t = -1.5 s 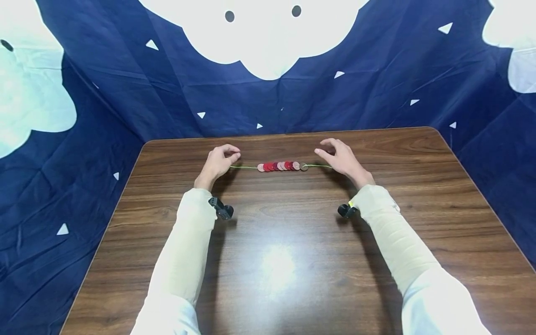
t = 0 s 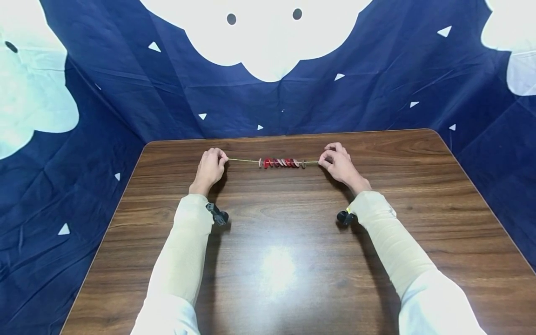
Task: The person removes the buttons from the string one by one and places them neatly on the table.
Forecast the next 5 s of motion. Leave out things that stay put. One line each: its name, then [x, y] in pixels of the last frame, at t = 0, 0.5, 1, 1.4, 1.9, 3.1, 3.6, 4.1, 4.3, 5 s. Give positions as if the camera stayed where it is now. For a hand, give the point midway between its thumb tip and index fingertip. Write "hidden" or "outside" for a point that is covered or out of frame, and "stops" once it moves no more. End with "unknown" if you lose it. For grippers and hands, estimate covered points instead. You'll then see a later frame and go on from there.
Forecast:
left hand: [217, 159] [217, 156] [221, 160] [218, 164] [219, 165] [221, 154] [227, 155] [227, 156] [226, 156] [222, 155]
right hand: [314, 163] [317, 159] [320, 158] [315, 163] [309, 166] [309, 153] [298, 159] [291, 166] [290, 166] [294, 164]

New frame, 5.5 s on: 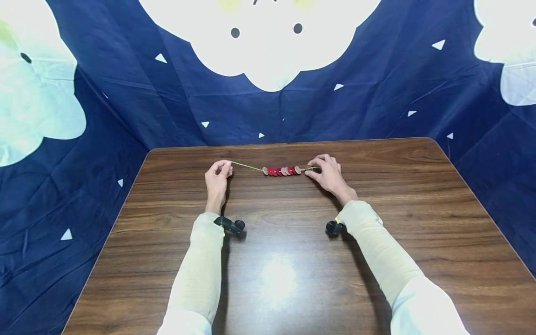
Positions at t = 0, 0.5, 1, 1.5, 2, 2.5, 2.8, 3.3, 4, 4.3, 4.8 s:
green string of red and pink buttons: [280, 171] [279, 171] [278, 170] [278, 170] [277, 170] [276, 171] [276, 171] [276, 171] [267, 171] [272, 170] [282, 169]
grey-brown button: [309, 168] [313, 167] [318, 167] [323, 166] [328, 165] [335, 164] [333, 162] [303, 166] [268, 183] [260, 189] [255, 191]
right hand: [301, 170] [305, 168] [310, 167] [316, 166] [322, 165] [328, 164] [325, 163] [295, 166] [258, 185] [251, 192] [244, 192]

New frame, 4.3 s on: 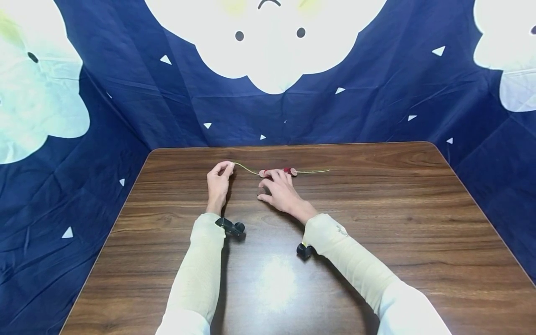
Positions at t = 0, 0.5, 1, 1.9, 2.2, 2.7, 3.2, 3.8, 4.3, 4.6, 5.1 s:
green string of red and pink buttons: [273, 171] [284, 171] [288, 170] [277, 174] stops
pink button: [294, 172] [294, 172] [294, 172] [294, 172] [294, 172] [294, 172] [296, 171] [302, 170] [308, 168] [310, 169] [313, 168]
right hand: [252, 193] [246, 193] [250, 187] [285, 171] stops

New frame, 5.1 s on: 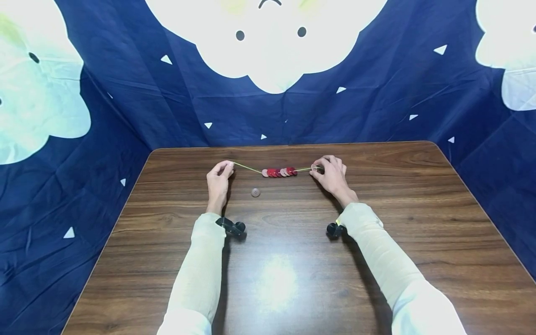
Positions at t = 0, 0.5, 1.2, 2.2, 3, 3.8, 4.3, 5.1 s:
pink button: [314, 167] [318, 167] [324, 166] [335, 164] [320, 163] [286, 174] [270, 187] [255, 203]
right hand: [306, 170] [309, 169] [316, 168] [327, 166] [313, 166] [278, 176] [261, 190] [247, 205]

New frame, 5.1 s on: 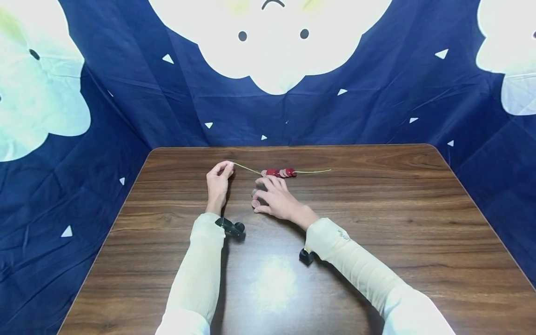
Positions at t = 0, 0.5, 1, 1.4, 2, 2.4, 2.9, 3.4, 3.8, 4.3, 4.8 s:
dark red button: [293, 173] [293, 173] [293, 173] [293, 173] [292, 173] [293, 172] [296, 173] [300, 172] [305, 172] [311, 171] [318, 170]
right hand: [247, 205] [247, 204] [247, 200] [265, 179] [283, 173] [285, 174] [288, 174] [293, 173] [297, 173] [304, 172] [311, 171]

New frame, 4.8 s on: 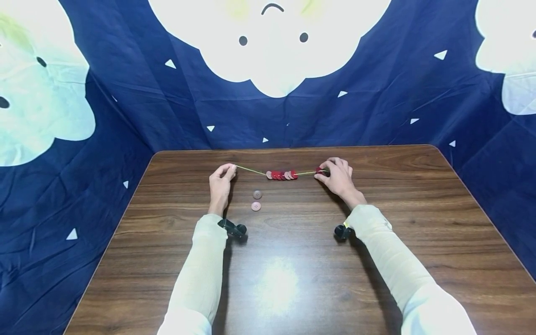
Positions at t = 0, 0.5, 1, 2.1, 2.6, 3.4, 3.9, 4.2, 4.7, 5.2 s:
dark red button: [319, 171] [325, 171] [329, 171] [337, 169] [340, 169] [313, 173] [293, 181] [283, 186] [271, 193] [269, 193]
right hand: [312, 172] [318, 172] [321, 171] [330, 171] [332, 170] [305, 174] [284, 183] [275, 189] [264, 195] [261, 195]

